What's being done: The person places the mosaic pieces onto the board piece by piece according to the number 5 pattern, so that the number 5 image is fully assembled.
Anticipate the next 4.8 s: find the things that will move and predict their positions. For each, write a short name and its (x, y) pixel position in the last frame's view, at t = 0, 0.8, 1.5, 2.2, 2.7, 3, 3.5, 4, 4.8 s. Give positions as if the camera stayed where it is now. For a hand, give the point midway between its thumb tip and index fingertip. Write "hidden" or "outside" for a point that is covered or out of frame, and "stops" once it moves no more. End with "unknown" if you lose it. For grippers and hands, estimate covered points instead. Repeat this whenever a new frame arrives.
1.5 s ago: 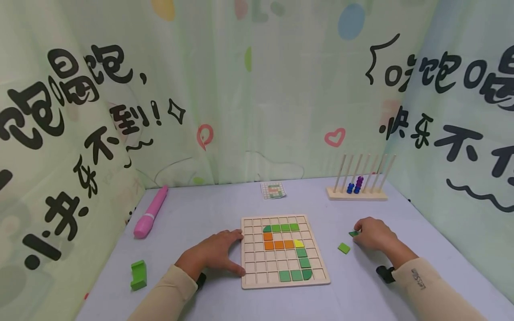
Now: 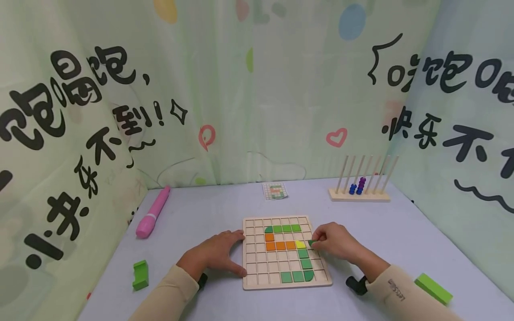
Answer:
dark green quarter-circle mosaic tile: (312, 243) (272, 274) (272, 276) stops
light green square mosaic tile: (346, 249) (346, 249) (346, 249) (346, 249) (345, 249) (345, 249) (344, 248) (337, 246) (295, 252)
right hand: (318, 243) (280, 273) (280, 275) (283, 274) (319, 247) (340, 244) (351, 247) (342, 244) (303, 248)

